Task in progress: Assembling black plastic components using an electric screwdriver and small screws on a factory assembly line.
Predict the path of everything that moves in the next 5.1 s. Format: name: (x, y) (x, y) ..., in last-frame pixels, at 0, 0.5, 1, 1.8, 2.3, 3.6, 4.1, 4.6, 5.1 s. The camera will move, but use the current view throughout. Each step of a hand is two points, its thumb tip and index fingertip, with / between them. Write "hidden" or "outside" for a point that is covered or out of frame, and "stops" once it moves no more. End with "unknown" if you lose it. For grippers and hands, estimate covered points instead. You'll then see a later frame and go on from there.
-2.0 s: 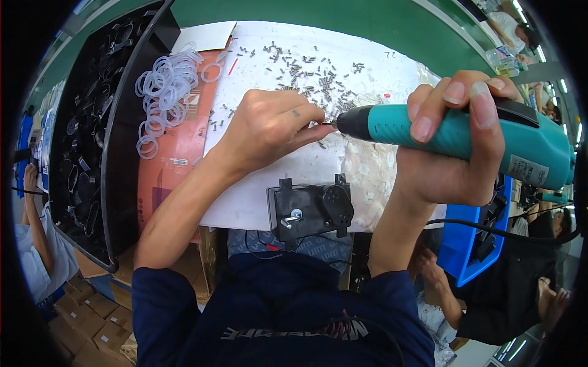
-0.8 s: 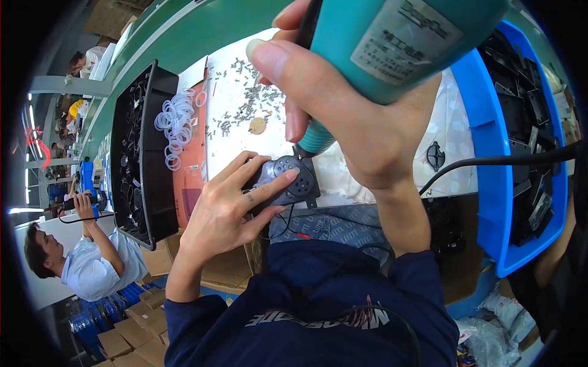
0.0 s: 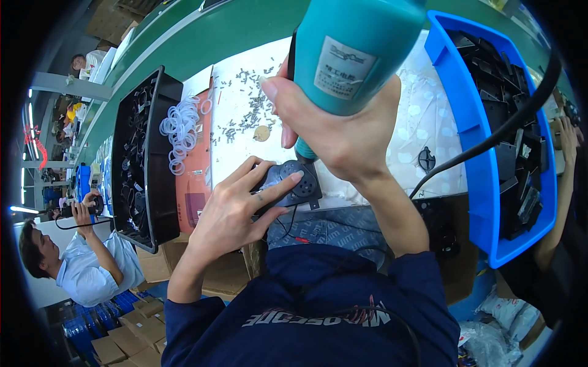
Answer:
teal electric screwdriver: (342, 69) (313, 65) (487, 242) (449, 161) (450, 126) (485, 149) (445, 198) (467, 311) (454, 316)
black plastic gearbox housing: (288, 184) (289, 172) outside outside outside hidden hidden hidden hidden
black plastic gearbox housing: hidden hidden hidden hidden hidden hidden (219, 266) (197, 323) (404, 92)
black plastic gearbox housing: hidden hidden hidden hidden hidden hidden (218, 252) (232, 241) (403, 51)
left hand: (280, 209)/(301, 174) (282, 204)/(302, 169) outside unknown
right hand: (266, 83)/(277, 79) (254, 94)/(268, 85) (508, 228)/(507, 218) (421, 120)/(426, 98) (458, 84)/(457, 74) (481, 33)/(482, 30) (441, 159)/(452, 140) (453, 295)/(474, 285) (440, 301)/(458, 294)

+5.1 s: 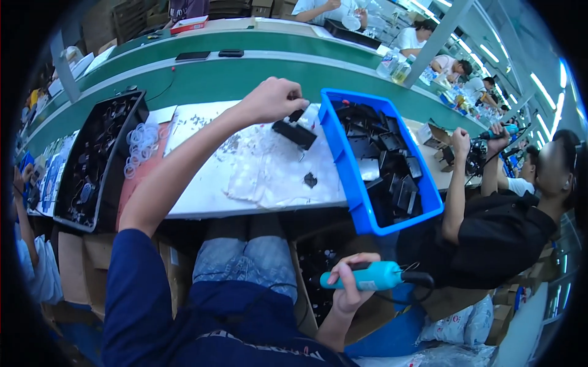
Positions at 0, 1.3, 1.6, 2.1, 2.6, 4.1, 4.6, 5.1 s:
teal electric screwdriver: (363, 277) (313, 215) (296, 157) (276, 117) (280, 121) (208, 215) (210, 209) (262, 205)
black plastic gearbox housing: (294, 133) (202, 187) (192, 192) (192, 192) (192, 192) (199, 182) (201, 177) (194, 192)
black plastic gearbox housing: (301, 116) (281, 105) stops
translucent rubber ring belt: hidden hidden hidden hidden (184, 155) (201, 176) (206, 181) (210, 186)
left hand: (306, 103)/(295, 104) (192, 206)/(177, 163) (165, 208)/(150, 168) (172, 132)/(170, 128) (182, 145)/(186, 129) (198, 173)/(203, 159) (196, 170)/(196, 140) (175, 140)/(172, 123)
right hand: (343, 265)/(356, 257) (295, 204)/(307, 192) (305, 143)/(310, 121) (255, 112)/(263, 103) (260, 113)/(267, 103) (212, 218)/(206, 178) (215, 215)/(198, 182) (253, 212)/(240, 180)

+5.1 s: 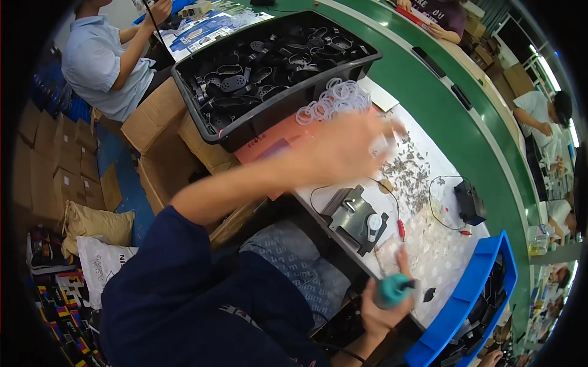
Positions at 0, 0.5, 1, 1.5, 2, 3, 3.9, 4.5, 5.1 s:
teal electric screwdriver: (392, 291) (401, 304) (401, 314) (404, 317) (511, 289) (488, 217) (496, 223) (492, 238) (486, 239)
black perforated oval cover: hidden hidden (383, 234) (375, 231) (376, 226) (376, 226) (376, 226) (376, 226) (372, 230)
left hand: (390, 154)/(401, 132) (297, 51)/(302, 43) (384, 225)/(387, 219) (376, 230)/(377, 221) (413, 187)/(423, 174) (416, 199)/(443, 186) (419, 180)/(424, 168) (422, 163)/(427, 160) (360, 253)/(355, 233)
right hand: (377, 283)/(402, 254) (385, 290)/(410, 272) (384, 298)/(406, 282) (382, 299)/(408, 284) (542, 291)/(553, 277) (506, 206)/(512, 190) (512, 206)/(518, 197) (514, 228)/(520, 211) (480, 219)/(490, 204)

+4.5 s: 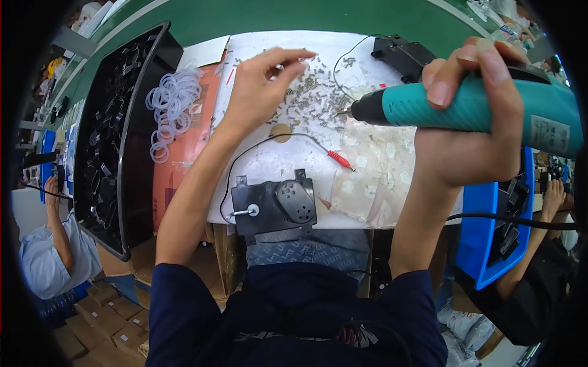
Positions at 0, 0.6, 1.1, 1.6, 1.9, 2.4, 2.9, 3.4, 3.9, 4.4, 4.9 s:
teal electric screwdriver: (469, 110) (459, 129) (462, 122) (430, 108) (426, 105) (455, 302) (439, 324) (429, 331) (440, 287) (370, 274) (345, 274)
black plastic gearbox housing: (274, 205) (279, 204) (274, 201) (273, 200) (275, 203) (270, 207) (270, 207) (270, 207) (270, 207) (292, 194) (300, 192)
black perforated oval cover: (295, 201) (298, 201) (295, 200) (297, 199) (299, 201) (297, 200) (295, 199) (293, 197) (293, 197) (301, 189) (304, 189)
left hand: (305, 68)/(309, 60) (300, 242)/(271, 234) (304, 232)/(273, 236) (300, 232)/(275, 233) (302, 235)/(277, 233) (244, 221)/(282, 225) (257, 219)/(301, 235) (267, 231)/(301, 238) (245, 274)/(238, 232) (281, 227)/(299, 192) (283, 225)/(302, 190)
right hand: (501, 74)/(488, 36) (419, 106)/(422, 60) (394, 99)/(400, 71) (322, 108)/(347, 90) (312, 114)/(343, 101) (521, 338)/(532, 308) (500, 366)/(510, 338) outside/(499, 348) (513, 353)/(530, 307) (429, 278)/(418, 200) (345, 248)/(361, 183)

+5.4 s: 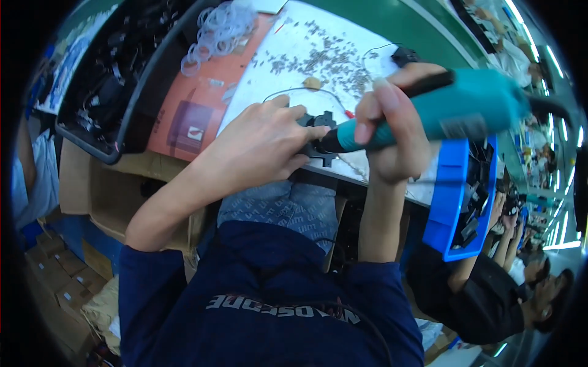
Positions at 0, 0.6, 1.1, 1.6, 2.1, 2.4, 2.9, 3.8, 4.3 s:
teal electric screwdriver: (427, 112) (454, 242) (446, 244) (422, 233) (417, 215) (401, 219) (403, 231) (405, 226) (300, 163)
black plastic gearbox housing: (311, 138) outside outside outside outside outside outside hidden hidden
black plastic gearbox housing: (406, 57) (406, 57) (413, 76) (302, 120) (295, 124) (295, 124) (295, 124) (295, 124) (303, 116)
translucent rubber ring belt: hidden hidden hidden hidden hidden hidden (201, 56) (307, 126) (310, 110)
left hand: (295, 156)/(321, 131) outside (400, 66)/(428, 69) (290, 142)/(313, 79) (119, 65)/(117, 58) (201, 80)/(204, 66) (196, 71)/(196, 68) (310, 117)/(313, 112) (311, 102)/(320, 86)
right hand: (387, 89)/(396, 73) (462, 240)/(467, 232) (445, 239)/(451, 231) (428, 235)/(440, 220) (432, 205)/(441, 194) (419, 213)/(430, 197) (404, 229)/(421, 214) (378, 215)/(400, 198) (302, 163)/(321, 114)

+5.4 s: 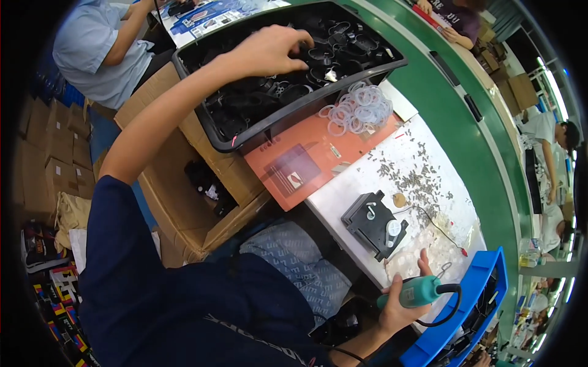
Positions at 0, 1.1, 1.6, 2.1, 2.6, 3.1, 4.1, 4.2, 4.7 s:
teal electric screwdriver: (412, 294) (400, 319) (398, 319) (468, 333) (507, 252) (491, 247) (489, 251) (485, 262) (457, 278)
black perforated oval cover: hidden (402, 239) (392, 238) stops
left hand: (301, 61)/(304, 47) (391, 228)/(401, 215) (389, 228)/(394, 231) (422, 189)/(431, 175) (429, 184)/(429, 179) (428, 202)/(439, 194) (435, 212)/(454, 196) (438, 212)/(456, 199) (390, 244)/(400, 252)
right hand: (397, 277)/(421, 261) (386, 300)/(408, 294) (384, 299)/(406, 293) (488, 328)/(502, 317) (525, 233)/(531, 228) (511, 241)/(509, 227) (516, 255)/(519, 244) (516, 267)/(520, 254) (496, 295)/(506, 263)

